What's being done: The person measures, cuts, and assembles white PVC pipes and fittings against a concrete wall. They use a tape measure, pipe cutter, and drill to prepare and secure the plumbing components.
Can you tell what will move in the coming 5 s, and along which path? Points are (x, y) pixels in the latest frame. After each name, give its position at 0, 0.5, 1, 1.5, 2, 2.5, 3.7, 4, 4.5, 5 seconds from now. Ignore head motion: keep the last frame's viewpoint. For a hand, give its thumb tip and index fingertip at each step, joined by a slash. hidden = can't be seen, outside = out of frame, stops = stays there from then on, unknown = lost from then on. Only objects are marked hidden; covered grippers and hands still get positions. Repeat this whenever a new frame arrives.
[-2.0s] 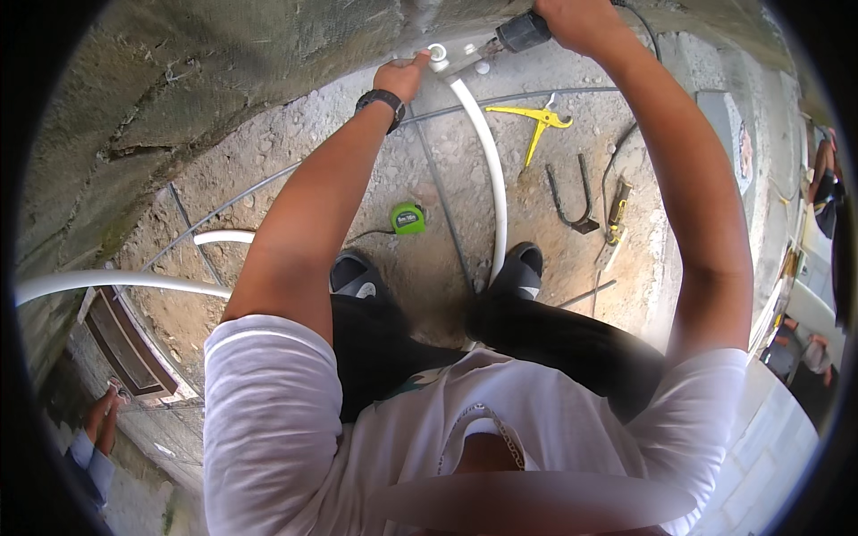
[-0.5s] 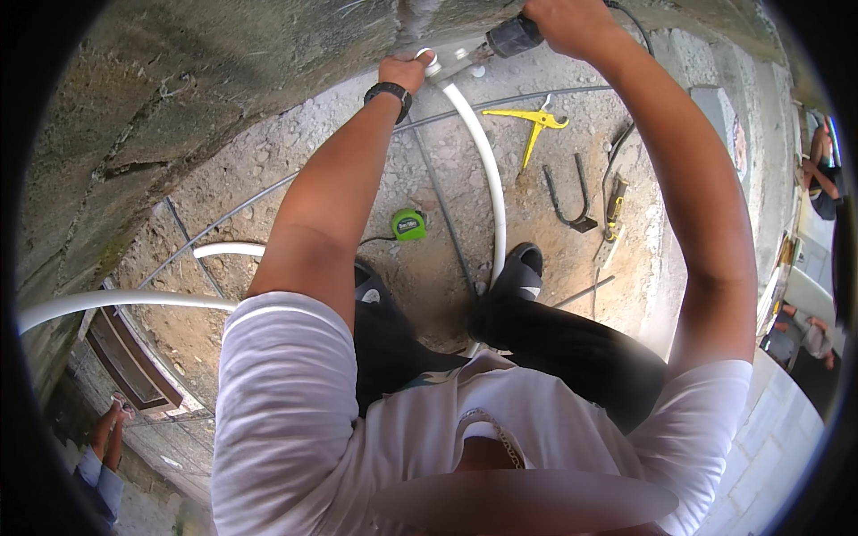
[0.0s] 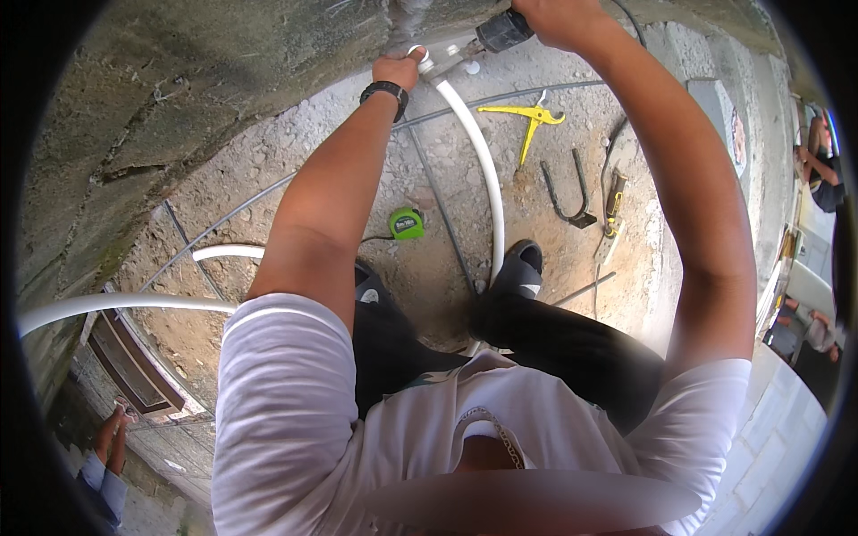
black pipe fusion welder: (500, 32) (498, 32) (496, 32) (498, 31) (593, 88) (651, 206) (589, 219) stops
white elbow fitting: (421, 58) (418, 55) (416, 54) (416, 51) (484, 69) (537, 21) (396, 58) (405, 61) (420, 69) (424, 72)
left hand: (421, 49)/(413, 57) (423, 47)/(410, 54) (421, 45)/(405, 52) (422, 40)/(406, 48) (497, 65)/(479, 68) outside (399, 42)/(390, 60) (410, 49)/(395, 63) (424, 57)/(415, 71) (431, 62)/(418, 69)
right hand: (539, 18)/(545, 18) (538, 17)/(544, 15) (537, 16)/(541, 13) (538, 17)/(544, 16) (644, 94)/(627, 77) (691, 218)/(687, 211) (591, 242)/(598, 236) (584, 233)/(590, 234) stops

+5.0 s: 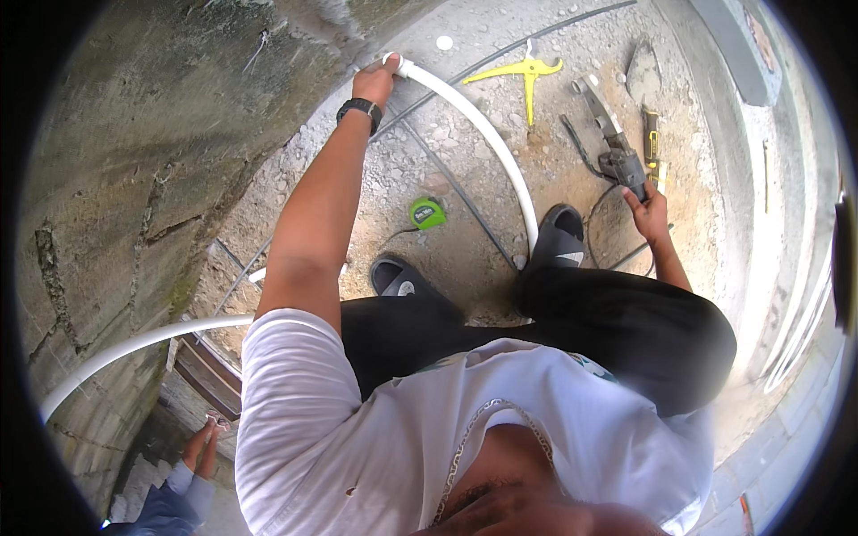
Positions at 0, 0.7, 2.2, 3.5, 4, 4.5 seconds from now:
black pipe fusion welder: (626, 165) (627, 162) (623, 165) (597, 156) stops
white elbow fitting: (399, 64) (409, 62) (417, 57) (416, 59) (409, 64) (406, 64)
long white pipe: (500, 147) (500, 147) (500, 147) (512, 169) (520, 190) (442, 85)
left hand: (400, 53)/(396, 62) (412, 52)/(410, 61) (417, 48)/(415, 59) (401, 54)/(403, 53) (395, 58)/(397, 54) (394, 59)/(396, 58)
right hand: (624, 190)/(635, 189) (623, 192)/(631, 187) (623, 193)/(635, 194) (461, 100)/(467, 96) (454, 102)/(460, 100) (458, 97)/(456, 97)

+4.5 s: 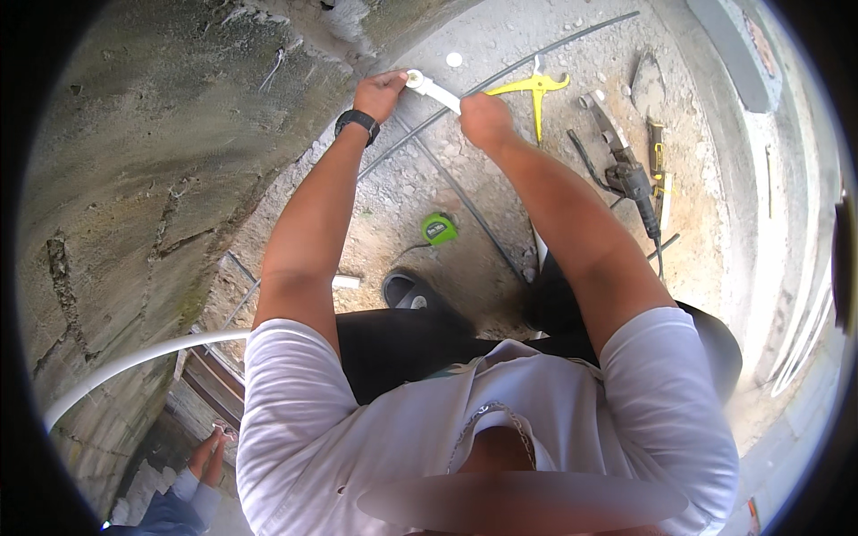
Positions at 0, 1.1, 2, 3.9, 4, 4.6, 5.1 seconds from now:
white elbow fitting: (416, 80) (430, 70) (414, 82) stops
long white pipe: (452, 102) (507, 156) (515, 178) stops
white pipe with elbows on both ends: (134, 358) (134, 358) (138, 407) (293, 246) (292, 248) (305, 211) (305, 211)
green tape measure: (438, 229) (438, 229) (438, 229) (438, 229) (438, 229) (438, 229) (418, 202)
left hand: (404, 75)/(406, 74) (277, 366)/(243, 366) (148, 402)/(147, 374) (285, 275)/(270, 271) (288, 277)/(270, 273) (340, 244)/(322, 219) (344, 272)/(330, 260)
right hand: (468, 113)/(465, 113) (474, 111)/(485, 98) (482, 55)/(488, 36) (683, 199)/(688, 206) (685, 198)/(690, 206) (621, 159)/(620, 141) (440, 238)/(426, 219)

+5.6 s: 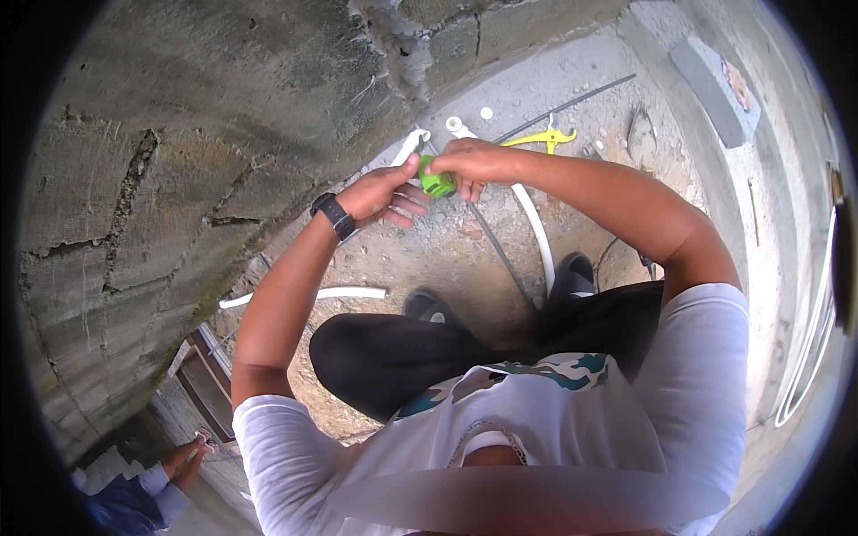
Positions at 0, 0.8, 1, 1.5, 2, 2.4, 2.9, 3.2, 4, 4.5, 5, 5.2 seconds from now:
white elbow fitting: (456, 126) (456, 126) (456, 126) (457, 128) (456, 127) (448, 120) (424, 118) (422, 114) stops
long white pipe: (535, 221) (535, 221) (526, 207) (536, 226) (540, 235) (533, 228) (516, 223) (511, 218) (510, 217) (510, 217) (511, 221) (513, 225)
white pipe with elbows on both ends: (406, 150) (406, 150) (406, 150) (341, 224) (336, 242) (323, 259) stops
green tape measure: (434, 177) (547, 158) hidden hidden hidden hidden hidden hidden hidden hidden hidden hidden
left hand: (414, 159)/(425, 180) (498, 152)/(495, 167) (509, 165)/(501, 176) (408, 166)/(400, 165) (415, 174)/(407, 174) (476, 138)/(467, 150) (453, 131)/(449, 147) (448, 128)/(444, 143) (447, 124)/(438, 137) (424, 109)/(430, 121) (426, 109)/(425, 116) (424, 109)/(424, 116)
right hand: (428, 168)/(447, 179) (542, 179)/(554, 160) (548, 209)/(555, 197) (522, 201)/(533, 196) (520, 203)/(532, 203) (517, 197)/(526, 198) (498, 192)/(508, 192) (491, 188)/(505, 188) (496, 185)/(497, 184) stops

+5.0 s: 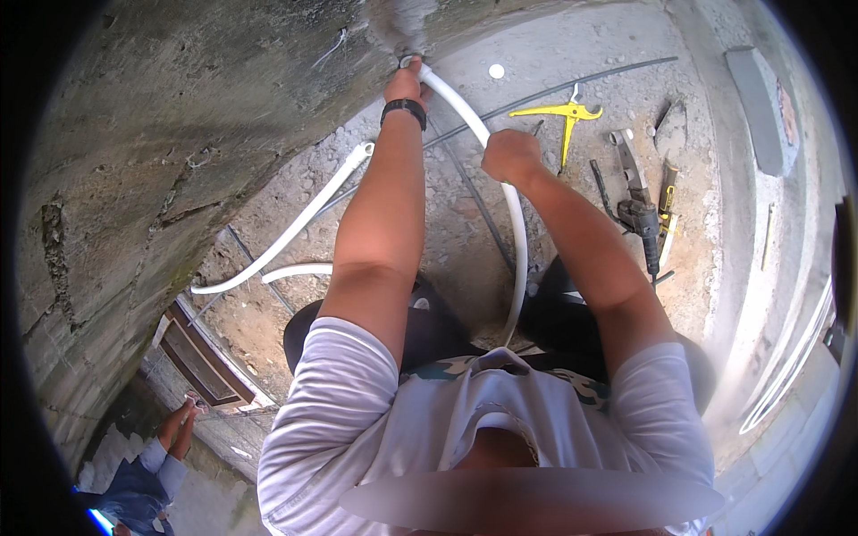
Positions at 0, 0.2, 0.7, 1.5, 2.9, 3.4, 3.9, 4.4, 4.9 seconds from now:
green tape measure: hidden hidden (507, 178) (512, 85) hidden hidden hidden hidden hidden
left hand: (421, 57)/(418, 63) (418, 57)/(417, 64) (420, 53)/(421, 69) (507, 79)/(521, 75) (444, 63)/(432, 71) (440, 66)/(432, 69) (433, 71)/(427, 74) (427, 71)/(420, 77) (426, 73)/(418, 77)
right hand: (496, 159)/(498, 155) (495, 159)/(496, 156) (492, 155)/(498, 152) (509, 110)/(520, 67) unknown

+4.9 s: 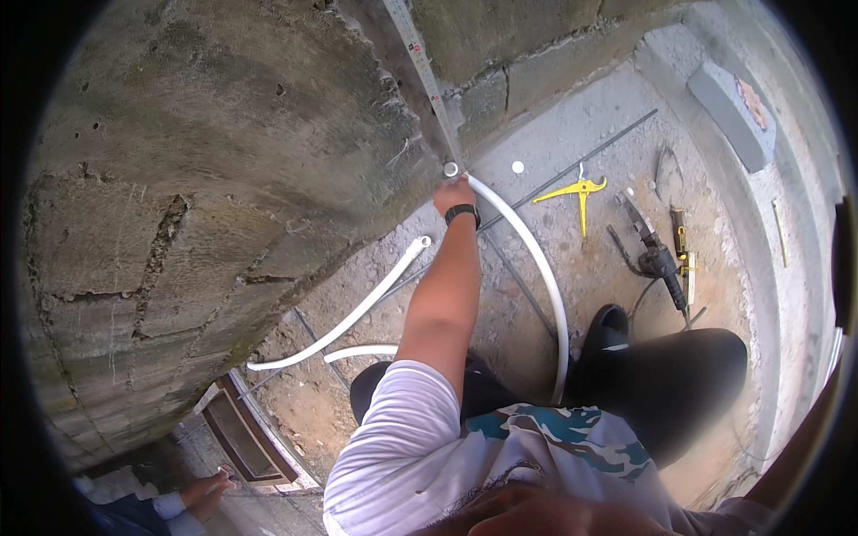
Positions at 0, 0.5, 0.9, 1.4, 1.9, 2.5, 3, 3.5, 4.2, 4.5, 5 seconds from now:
white pipe with elbows on both ends: (351, 319) (351, 319) (351, 319) (351, 319) (351, 319) (351, 319) (351, 319) (381, 285) (525, 199) (814, 155) hidden
green tape measure: hidden hidden hidden hidden hidden hidden hidden (783, 156) (720, 327) (685, 245) (599, 148)
left hand: (463, 177)/(458, 181) (464, 177)/(457, 181) (463, 178)/(456, 180) (465, 176)/(458, 181) (465, 176)/(457, 180) (466, 175)/(458, 179) (503, 172)/(497, 169) (388, 284)/(372, 274) (528, 204)/(508, 190) unknown
right hand: (630, 98)/(620, 79) (576, 85)/(566, 68) (556, 80)/(550, 64) (543, 73)/(538, 57) (530, 61)/(528, 46) (517, 11)/outside unknown

